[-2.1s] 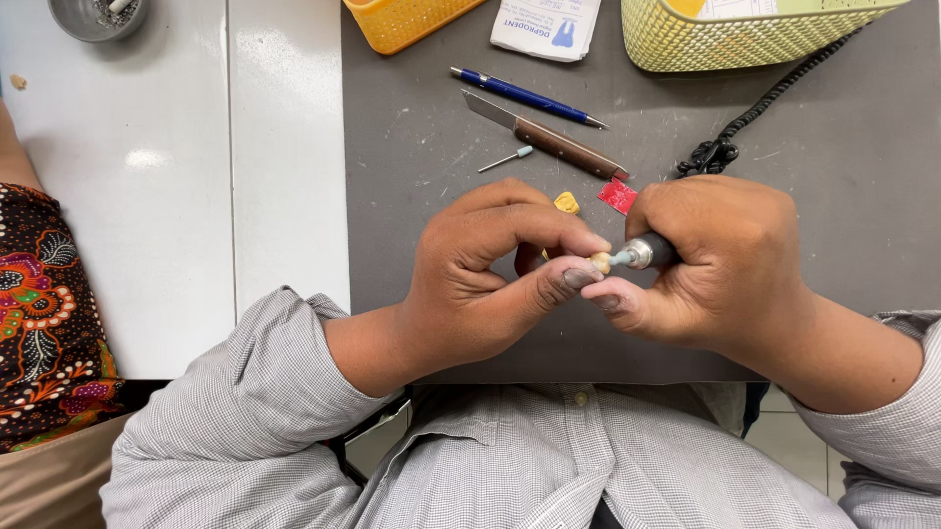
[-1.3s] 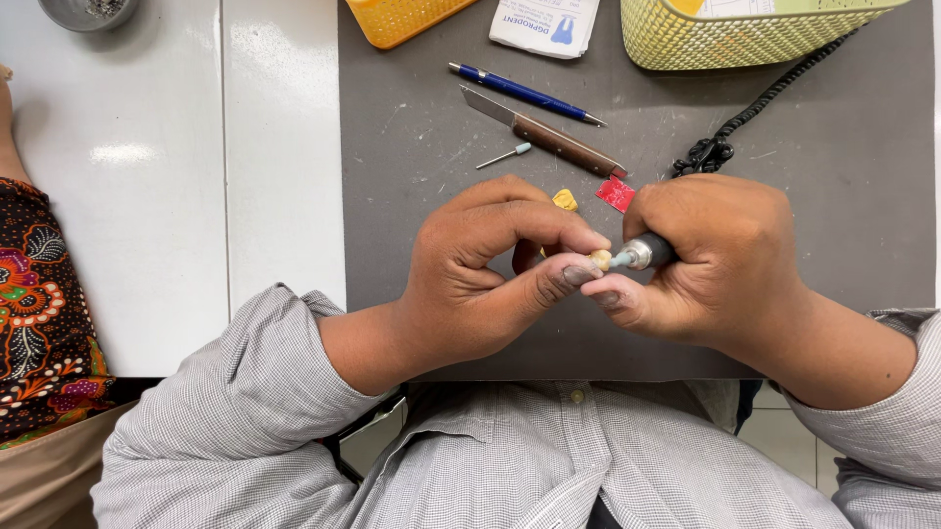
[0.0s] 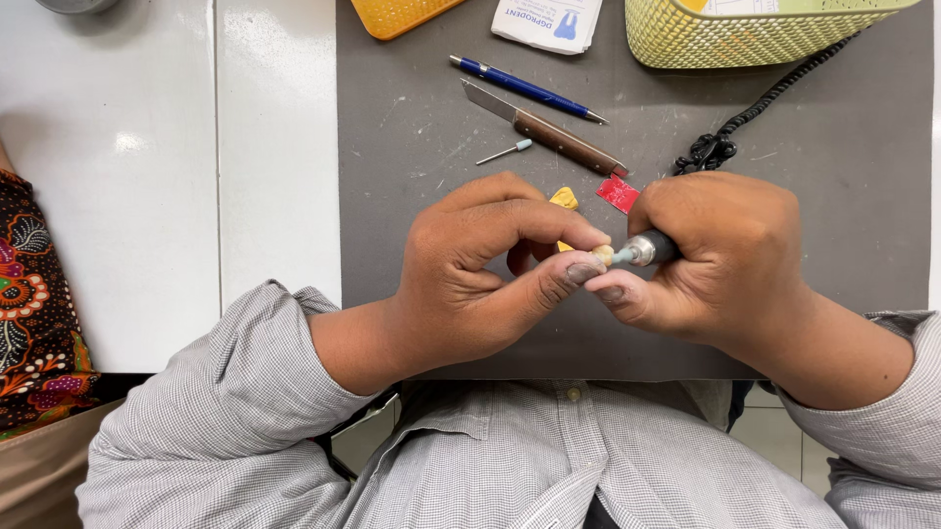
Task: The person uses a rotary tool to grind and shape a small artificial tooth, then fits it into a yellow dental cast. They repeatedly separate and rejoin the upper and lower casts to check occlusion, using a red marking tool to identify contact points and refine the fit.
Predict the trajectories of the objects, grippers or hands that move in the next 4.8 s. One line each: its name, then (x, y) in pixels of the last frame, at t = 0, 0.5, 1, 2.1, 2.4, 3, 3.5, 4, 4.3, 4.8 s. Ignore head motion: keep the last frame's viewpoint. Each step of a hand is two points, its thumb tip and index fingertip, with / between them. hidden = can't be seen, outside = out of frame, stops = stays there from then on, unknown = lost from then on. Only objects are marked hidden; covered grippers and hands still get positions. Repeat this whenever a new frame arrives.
black rotary tool: (663, 247) (663, 252) (666, 249) (664, 248) (664, 249) (664, 247) (663, 243) (662, 245) (724, 240) (699, 298)
right hand: (588, 288)/(653, 251) (584, 298)/(654, 254) (585, 294)/(657, 254) (587, 290)/(657, 253) (589, 290)/(657, 253) (587, 293)/(658, 251) (590, 288)/(658, 250) (588, 288)/(654, 253) (617, 281)/(656, 209) (611, 249)/(627, 235)

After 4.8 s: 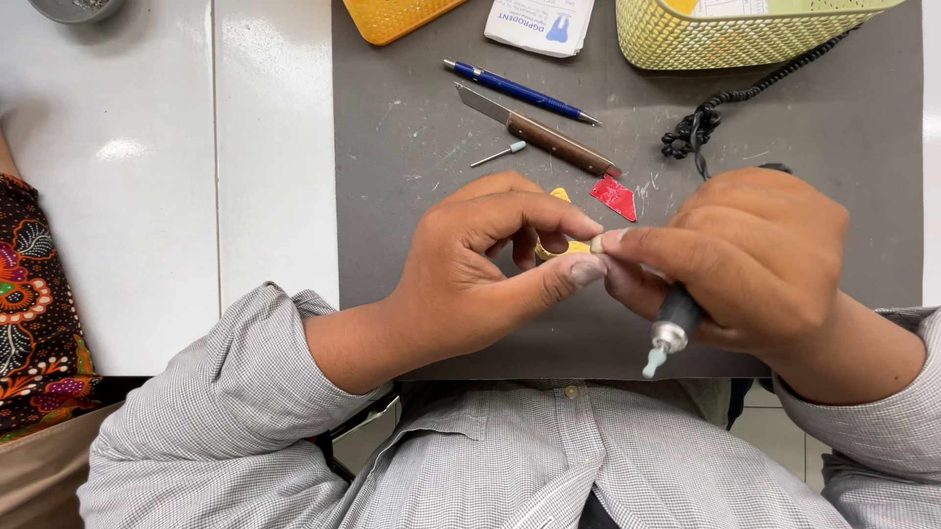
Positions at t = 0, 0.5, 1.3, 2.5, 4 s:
black rotary tool: (688, 294) (694, 307) (684, 260) (660, 266) (660, 265)
small artificial tooth: (597, 244) (599, 251) (597, 283) stops
left hand: (587, 264)/(586, 242) (583, 259)/(589, 247) (585, 310)/(582, 273) (586, 309)/(577, 280) (581, 312)/(567, 286)
right hand: (601, 245)/(616, 232) (600, 261)/(619, 242) (589, 313)/(669, 254) (580, 320)/(654, 262) (578, 319)/(654, 256)

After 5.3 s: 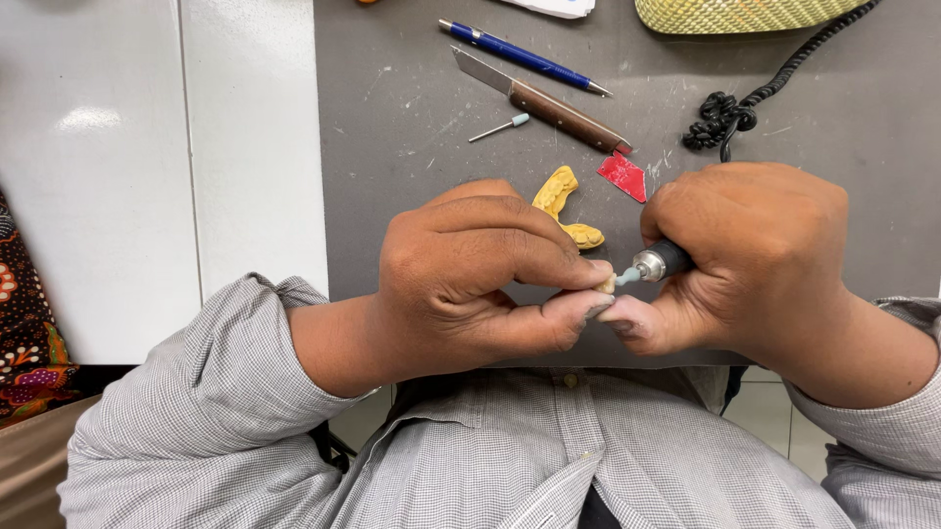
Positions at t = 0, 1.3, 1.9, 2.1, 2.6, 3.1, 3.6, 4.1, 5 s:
black rotary tool: (676, 256) (678, 255) (673, 258) (674, 258) (675, 261) (676, 255) (759, 135) (755, 205) (854, 249)
small artificial tooth: (606, 284) (607, 276) (605, 275) (605, 274) (604, 274) (603, 273) (566, 210) (574, 203) (590, 216)
left hand: (597, 303)/(583, 275) (596, 296)/(585, 269) (598, 297)/(581, 272) (598, 295)/(581, 270) (597, 297)/(587, 269) (597, 296)/(587, 270) (557, 228)/(544, 214) (572, 222)/(583, 165) (591, 234)/(592, 198)
right hand: (587, 312)/(670, 246) (589, 315)/(670, 244) (586, 311)/(670, 251) (588, 308)/(668, 249) (587, 308)/(670, 249) (585, 309)/(672, 248) (719, 152)/(736, 124) (715, 222)/(744, 181) (614, 226)/(614, 204)

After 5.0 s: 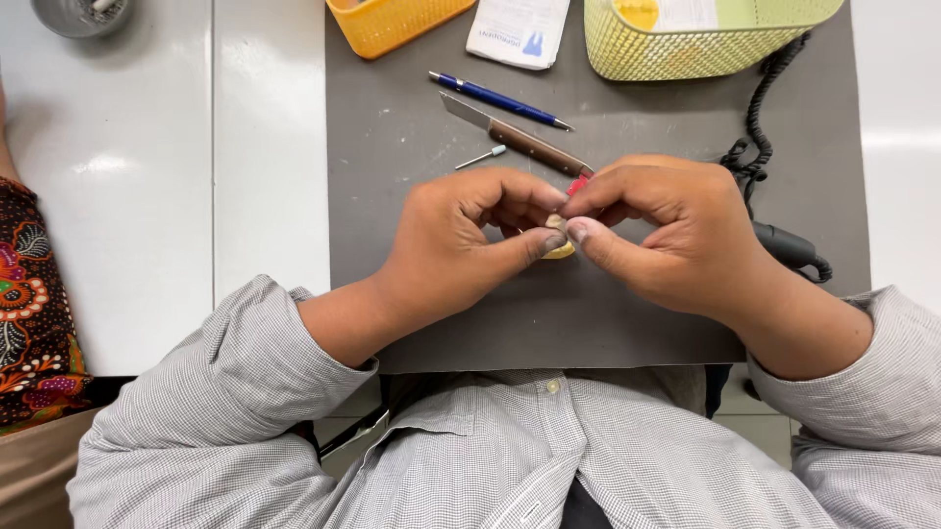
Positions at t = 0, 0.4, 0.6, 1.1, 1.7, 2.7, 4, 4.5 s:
small artificial tooth: (556, 222) (554, 212) (555, 215) (560, 217) (556, 243) (552, 245) hidden (612, 263)
yellow lower dental cast: (557, 250) (557, 250) (557, 250) (557, 250) (540, 244) (542, 244) (574, 292) (566, 245)
left hand: (557, 236)/(557, 206) (541, 224)/(548, 187) (538, 231)/(553, 188) (550, 227)/(561, 178) (532, 255)/(529, 237) (535, 252)/(525, 236) (567, 306)/(578, 253) (564, 292)/(563, 185)
right hand: (577, 230)/(575, 211) (572, 222)/(577, 189) (568, 225)/(573, 196) (560, 228)/(573, 201) (571, 255)/(575, 235) (581, 246)/(576, 228) (605, 301)/(603, 258) (607, 290)/(621, 251)

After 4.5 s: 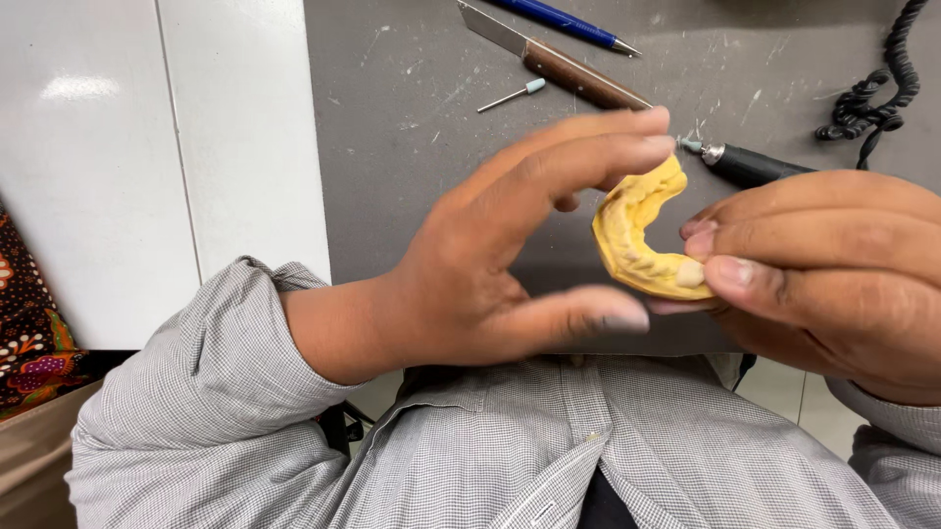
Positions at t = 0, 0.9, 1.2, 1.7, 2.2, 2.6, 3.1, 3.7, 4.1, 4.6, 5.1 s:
small artificial tooth: (688, 273) hidden hidden hidden (577, 188) (540, 88) (517, 83) (561, 156) (594, 211) (602, 224) (602, 226)
yellow lower dental cast: (625, 242) (625, 326) (624, 330) (605, 247) (558, 147) (531, 57) (501, 52) (558, 128) (573, 163) (582, 177) (578, 184)
yellow upper dental cast: outside outside outside outside outside outside outside (745, 52) (652, 176) stops
left hand: (627, 328)/(642, 180) (590, 352)/(649, 402) (595, 357)/(653, 406) (609, 308)/(633, 186) (578, 210)/(566, 78) (505, 77)/(536, 24) (473, 70)/outside (547, 173)/(546, 61) (555, 248)/(552, 100) (562, 266)/(555, 122) (563, 275)/(557, 121)
right hand: (673, 300)/(710, 268) (674, 337)/(718, 288) (678, 340)/(739, 295) (683, 280)/(730, 224) (857, 76)/(850, 32) outside outside (773, 127)/outside (635, 279)/(686, 100) (635, 282)/(693, 101) (632, 287)/(691, 102)

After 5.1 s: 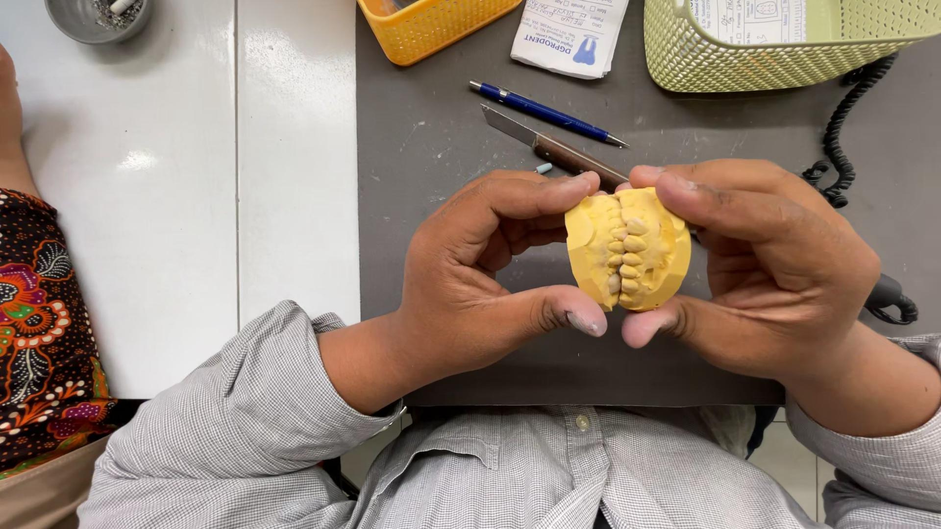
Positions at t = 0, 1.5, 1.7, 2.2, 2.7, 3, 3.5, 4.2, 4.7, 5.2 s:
yellow lower dental cast: (593, 250) (579, 341) (601, 300) (640, 324) (641, 326) (645, 318) (644, 320) (645, 314) (631, 331) (588, 308)
yellow upper dental cast: (654, 247) (581, 293) (617, 257) (656, 272) (659, 274) (661, 265) (662, 268) (660, 264) (629, 278) (593, 263)
left hand: (583, 323)/(574, 201) (604, 394)/(617, 246) (614, 343)/(622, 217) (586, 347)/(616, 228) (586, 327)/(612, 224) (596, 321)/(621, 217) (599, 339)/(612, 223) (608, 350)/(613, 224) (610, 365)/(613, 237) (598, 329)/(606, 228)
right hand: (640, 335)/(676, 190) (624, 357)/(642, 265) (627, 334)/(690, 224) (639, 362)/(714, 276) (650, 350)/(724, 292) (628, 341)/(724, 270) (635, 356)/(736, 298) (641, 343)/(739, 284) (638, 340)/(679, 225) (613, 302)/(627, 214)

